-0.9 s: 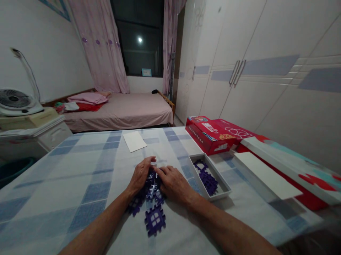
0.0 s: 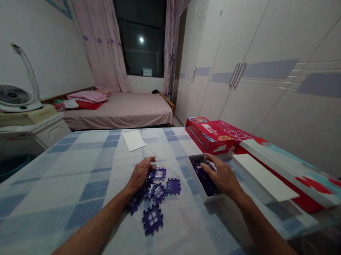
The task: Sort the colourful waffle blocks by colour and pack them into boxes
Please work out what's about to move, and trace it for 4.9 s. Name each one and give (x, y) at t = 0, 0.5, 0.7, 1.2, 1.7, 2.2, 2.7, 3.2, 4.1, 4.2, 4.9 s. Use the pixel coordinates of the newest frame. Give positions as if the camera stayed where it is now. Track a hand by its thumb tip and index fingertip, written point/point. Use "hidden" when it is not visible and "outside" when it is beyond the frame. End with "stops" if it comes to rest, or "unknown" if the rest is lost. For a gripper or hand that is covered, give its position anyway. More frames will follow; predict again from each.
purple window waffle block: (152, 220) (149, 222) (149, 221) (189, 181) (200, 164) (199, 167) hidden hidden hidden hidden hidden
right hand: (204, 162)/(204, 154) (148, 247)/(147, 210) (147, 236)/(148, 215) (182, 184)/(182, 175) (195, 161)/(196, 163) (201, 161)/(201, 162) (200, 160)/(200, 162) (206, 164)/(205, 166) (200, 159)/(197, 162) stops

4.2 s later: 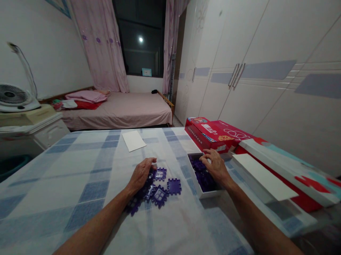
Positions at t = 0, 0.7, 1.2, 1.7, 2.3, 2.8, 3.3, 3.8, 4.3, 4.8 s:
solid purple waffle block: (174, 186) (174, 186) (174, 186) (174, 186) (174, 186) (174, 186) (174, 186) (170, 185) (201, 170) hidden
purple window waffle block: (159, 196) (159, 196) (159, 196) (159, 196) (159, 196) (160, 196) (200, 170) hidden hidden hidden
left hand: (152, 159)/(157, 161) (152, 159)/(157, 161) (152, 160)/(158, 161) (152, 160)/(158, 162) (152, 157)/(158, 160) (144, 156)/(148, 158) (146, 158)/(150, 159) (146, 159)/(150, 159) (146, 159)/(151, 160) (149, 159)/(153, 161)
right hand: (201, 158)/(199, 161) (200, 157)/(197, 160) (204, 163)/(203, 165) (200, 164)/(199, 164) (158, 214)/(160, 187) (161, 204)/(158, 187) (198, 171)/(200, 161) (172, 192)/(169, 182) (199, 172)/(200, 162) (163, 202)/(160, 182)

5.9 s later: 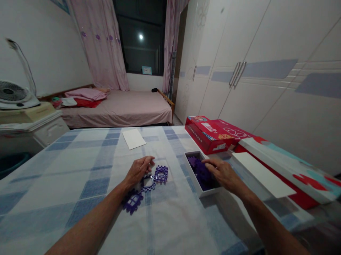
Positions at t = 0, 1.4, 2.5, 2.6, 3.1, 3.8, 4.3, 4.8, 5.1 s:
purple arched-window waffle block: (161, 174) (161, 174) (161, 174) (161, 174) (161, 174) (159, 175) (173, 169) (202, 169) (199, 167)
right hand: (208, 163)/(202, 162) (204, 163)/(199, 159) (211, 169)/(207, 169) (212, 165)/(208, 164) (203, 166)/(201, 165) (159, 183)/(157, 169) (173, 176)/(170, 161) (201, 171)/(200, 161) (199, 166)/(196, 160)

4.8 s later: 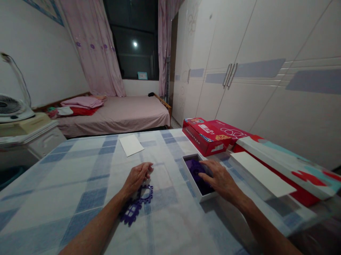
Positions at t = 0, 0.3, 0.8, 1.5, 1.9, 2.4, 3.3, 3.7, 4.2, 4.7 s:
purple round-hole waffle block: (145, 193) (145, 193) (145, 193) (145, 193) (142, 197) (204, 177) (202, 170) (206, 169) (200, 173) (225, 176)
right hand: (200, 174)/(198, 163) (198, 169)/(195, 163) (200, 165)/(195, 161) (158, 198)/(154, 183) (143, 206)/(141, 194) (207, 181)/(201, 169) (202, 167)/(201, 165) (207, 159)/(206, 159) (196, 170)/(196, 168) (221, 160)/(219, 161)

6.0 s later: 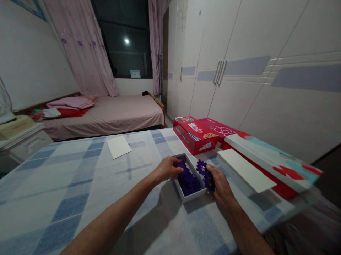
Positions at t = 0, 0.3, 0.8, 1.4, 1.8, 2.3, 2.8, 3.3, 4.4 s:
purple round-hole waffle block: (208, 181) (208, 180) (190, 172) (205, 167) (203, 168) (198, 170) (202, 169) (194, 177) hidden
purple window waffle block: (106, 218) (106, 218) (106, 218) (106, 218) (106, 218) (106, 218) (108, 216) (112, 210) (195, 165)
purple cut-out waffle block: (202, 167) (202, 166) (184, 169) hidden hidden hidden hidden hidden hidden
left hand: (181, 167)/(182, 165) (183, 176)/(186, 171) (170, 173)/(174, 170) (188, 185)/(191, 172) (185, 177)/(188, 170) (164, 177)/(168, 173) (109, 224)/(116, 202) (115, 215)/(123, 194) (186, 178)/(185, 172)
right hand: (206, 165)/(205, 168) (206, 164)/(205, 167) (185, 163)/(184, 163) (198, 152)/(197, 152) (199, 152)/(198, 149) (192, 158)/(192, 154) (203, 167)/(199, 161) (188, 170)/(189, 170) (200, 162)/(201, 161)

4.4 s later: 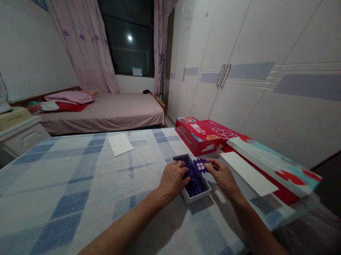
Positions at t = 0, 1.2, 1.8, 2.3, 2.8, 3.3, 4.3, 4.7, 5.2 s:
white instruction card: (120, 145) (120, 145) (120, 145) (120, 145) (120, 145) (120, 145) (120, 145) (118, 141) (122, 123)
purple window waffle block: (200, 166) (190, 171) (185, 171) (182, 168) (185, 171) (182, 165) hidden hidden hidden
left hand: (189, 179)/(189, 173) (181, 165)/(184, 163) (176, 178)/(182, 173) (173, 180)/(180, 173) (181, 186)/(187, 177) (184, 189)/(189, 177) (131, 150)/(125, 144) (123, 153)/(124, 155) (113, 137)/(116, 137)
right hand: (204, 164)/(204, 163) (199, 169)/(198, 169) (189, 168)/(190, 170) (191, 162)/(190, 168) (189, 169)/(189, 169) (187, 162)/(186, 161) (206, 163)/(204, 162) (205, 165)/(202, 164) (208, 159)/(206, 158)

